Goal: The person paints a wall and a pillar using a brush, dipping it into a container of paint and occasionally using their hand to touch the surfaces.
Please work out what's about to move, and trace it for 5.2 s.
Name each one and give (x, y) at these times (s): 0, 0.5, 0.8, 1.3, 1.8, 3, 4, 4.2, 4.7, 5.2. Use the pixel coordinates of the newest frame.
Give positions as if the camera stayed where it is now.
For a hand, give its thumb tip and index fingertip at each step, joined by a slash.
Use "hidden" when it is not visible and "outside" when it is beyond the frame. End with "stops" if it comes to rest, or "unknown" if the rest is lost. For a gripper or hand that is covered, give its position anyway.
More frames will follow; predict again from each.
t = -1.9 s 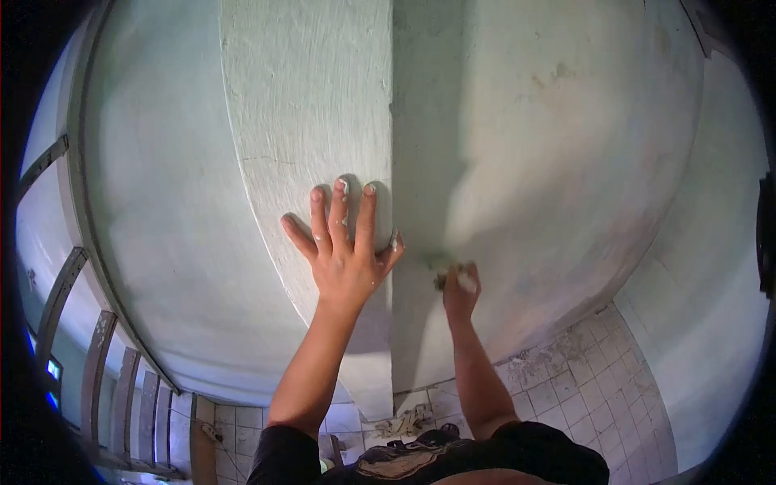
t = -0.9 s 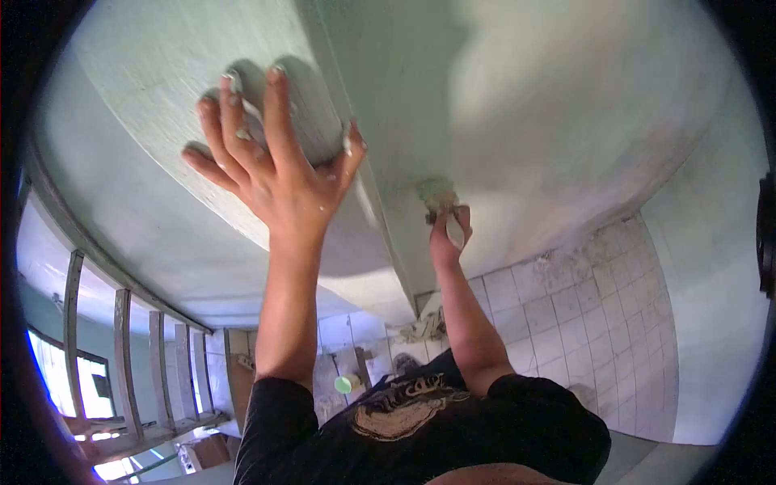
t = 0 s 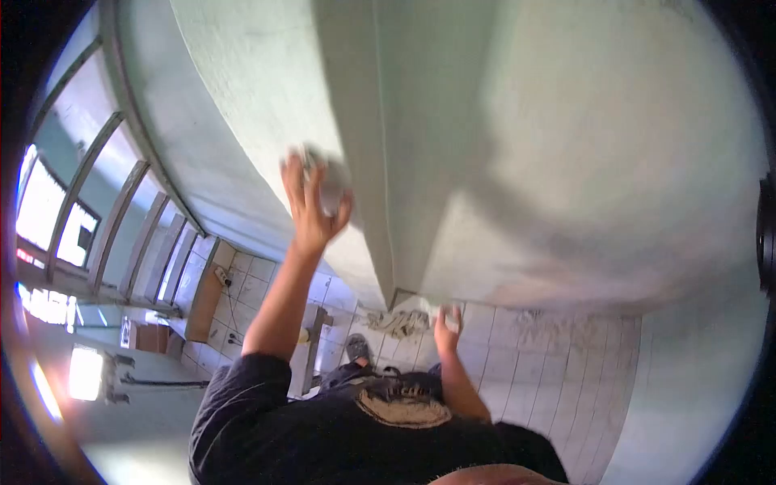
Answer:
paint-covered paintbrush: (441, 314) (497, 341) (508, 275) (466, 81) (443, 150) hidden (450, 356) (379, 362) (289, 327) (284, 331)
left hand: (344, 191)/(321, 162) (341, 411)/(341, 415) (362, 395)/(361, 395) (373, 409)/(374, 412) (348, 393)/(349, 395) (361, 412)/(360, 415) (335, 407)/(331, 407) (319, 407)/(317, 406) (275, 349)/(280, 348) (276, 344)/(285, 344)
right hand: (437, 311)/(449, 303) (499, 344)/(504, 338) (511, 281)/(517, 277) (472, 87)/(448, 71) (444, 159)/(439, 149) (513, 370)/(518, 366) (450, 357)/(453, 349) (381, 361)/(382, 354) (289, 323)/(293, 320) (283, 330)/(284, 327)

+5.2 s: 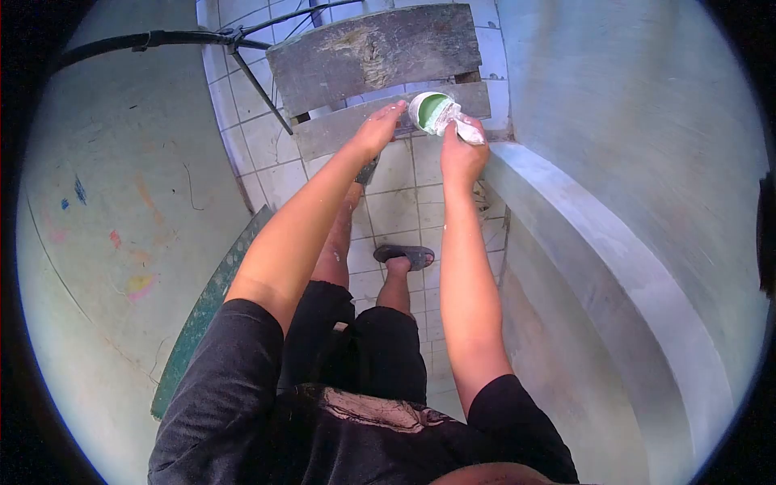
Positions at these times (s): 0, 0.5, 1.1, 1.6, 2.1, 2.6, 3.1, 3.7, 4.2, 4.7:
paint-covered paintbrush: (452, 120) (448, 118) (448, 117) (448, 118) (450, 121) (459, 128) (458, 134) (492, 271) (513, 387) (533, 415)
left hand: (401, 102)/(403, 106) (407, 106)/(412, 111) (409, 106)/(414, 106) (413, 106)/(415, 110) (414, 110)/(413, 109) (397, 104)/(400, 109) (374, 115)/(384, 120) (386, 151)/(391, 146) (598, 401)/(613, 376) outside
right hand: (455, 121)/(462, 118) (445, 116)/(452, 114) (444, 118)/(451, 113) (446, 121)/(451, 114) (447, 123)/(453, 117) (464, 140)/(470, 134) (475, 148)/(472, 140) (513, 281)/(510, 273) (506, 394)/(509, 391) (527, 420)/(532, 417)

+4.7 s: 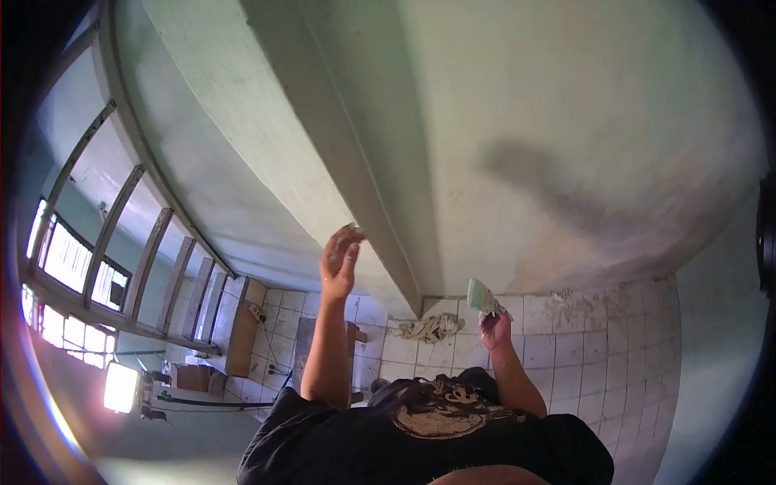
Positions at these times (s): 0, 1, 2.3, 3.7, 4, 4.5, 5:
paint-covered paintbrush: (485, 301) (464, 287) (471, 283) (427, 202) (395, 110) (426, 247) (409, 204)
left hand: (354, 244)/(350, 226) (325, 178)/(304, 168) (363, 233)/(355, 231) (360, 234)/(351, 231) stops
right hand: (499, 303)/(492, 299) (476, 285)/(468, 285) (479, 285)/(473, 281) (427, 211)/(424, 196) (393, 122)/(397, 99) (435, 246)/(423, 244) (411, 207)/(407, 201)

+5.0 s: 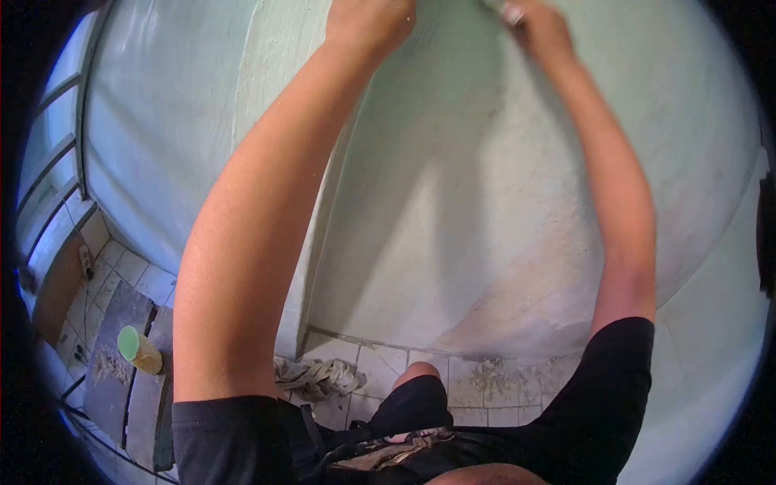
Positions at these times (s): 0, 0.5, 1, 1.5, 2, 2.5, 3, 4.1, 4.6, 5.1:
paint-covered paintbrush: (503, 10) (459, 99) (427, 182) outside (503, 48) (454, 105) outside hidden hidden (417, 177)
right hand: (506, 14)/(502, 5) (459, 105)/(465, 97) (435, 197)/(424, 177) outside (504, 54)/(499, 37) (469, 94)/(462, 85) outside unknown

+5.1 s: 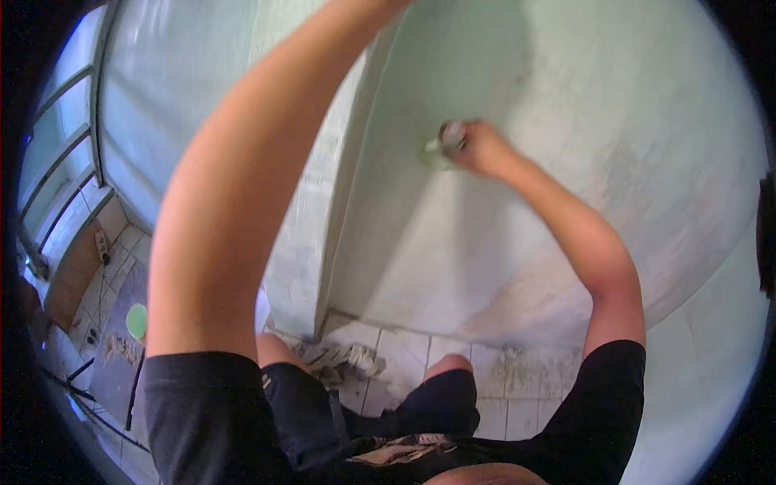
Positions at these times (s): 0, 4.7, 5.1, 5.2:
paint-covered paintbrush: (445, 143) hidden (499, 42) (465, 114)

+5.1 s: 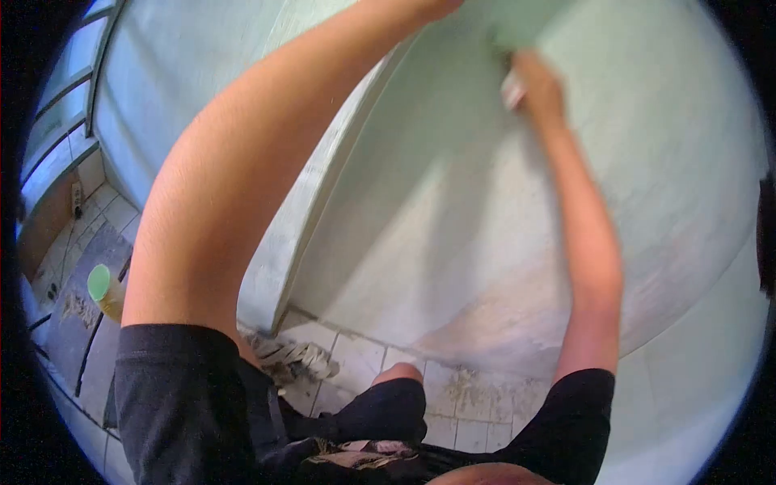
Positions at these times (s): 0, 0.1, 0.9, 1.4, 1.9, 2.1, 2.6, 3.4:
paint-covered paintbrush: (509, 70) (462, 132) outside (465, 92) outside (475, 100) outside hidden
right hand: (517, 80)/(510, 57) (464, 146)/(458, 131) outside (451, 108)/(457, 99) outside (475, 113)/(476, 98) outside outside

